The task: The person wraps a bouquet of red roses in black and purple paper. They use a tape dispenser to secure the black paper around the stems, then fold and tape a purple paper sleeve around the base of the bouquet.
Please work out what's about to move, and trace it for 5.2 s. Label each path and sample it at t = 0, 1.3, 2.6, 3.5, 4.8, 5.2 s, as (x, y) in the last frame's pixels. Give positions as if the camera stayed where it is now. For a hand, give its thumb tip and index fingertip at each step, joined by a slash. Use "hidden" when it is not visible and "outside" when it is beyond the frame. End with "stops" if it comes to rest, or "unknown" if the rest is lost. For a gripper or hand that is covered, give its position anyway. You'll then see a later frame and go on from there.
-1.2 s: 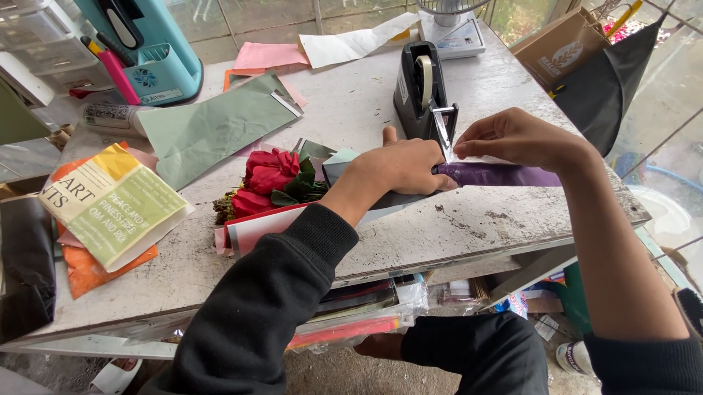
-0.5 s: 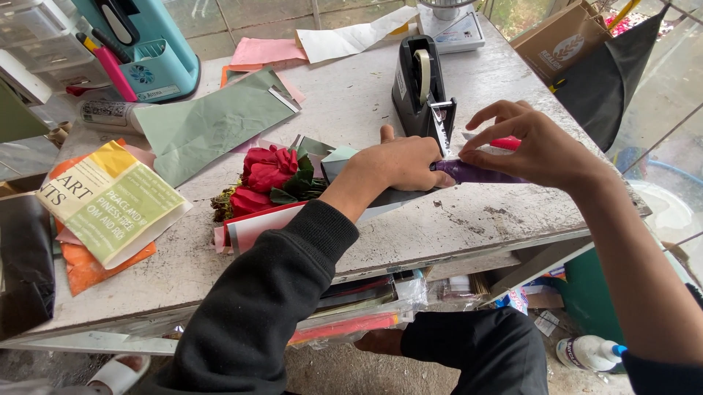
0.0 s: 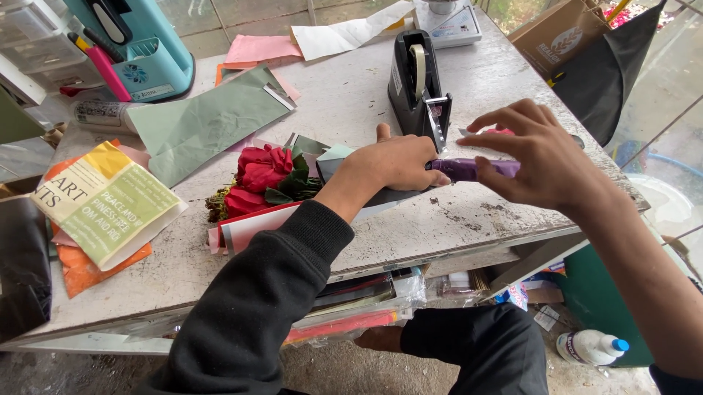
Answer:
left hand: (448, 182)/(420, 182) (447, 182)/(414, 174) (456, 163)/(439, 155) (461, 178)/(434, 185) (459, 184)/(434, 192) (459, 186)/(435, 192)
right hand: (473, 168)/(459, 148) (595, 128)/(575, 123) (432, 108)/(435, 96) (437, 113)/(437, 103) stops

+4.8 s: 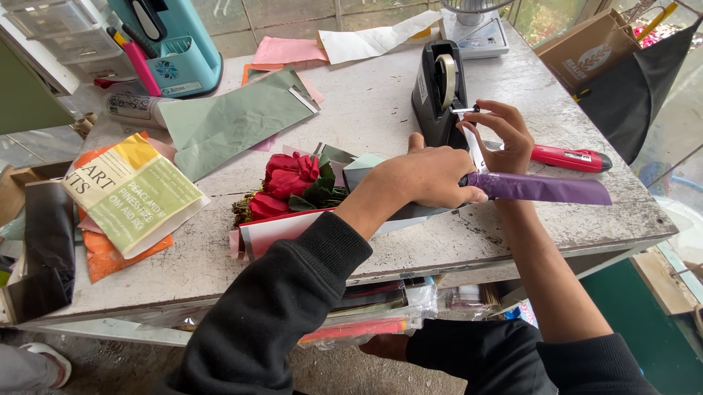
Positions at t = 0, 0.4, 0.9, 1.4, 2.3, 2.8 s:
strip of clear tape: (475, 149) (474, 151) (470, 151) (467, 166) hidden hidden
left hand: (484, 196)/(457, 202) (484, 198)/(457, 202) (482, 189)/(460, 187) (476, 195)/(459, 182) (469, 191)/(451, 187) (477, 199)/(440, 193)
right hand: (463, 121)/(465, 113) (464, 118)/(464, 116) (460, 127)/(459, 128) (455, 163)/(455, 156) (486, 234)/(485, 229) (480, 239)/(476, 233)

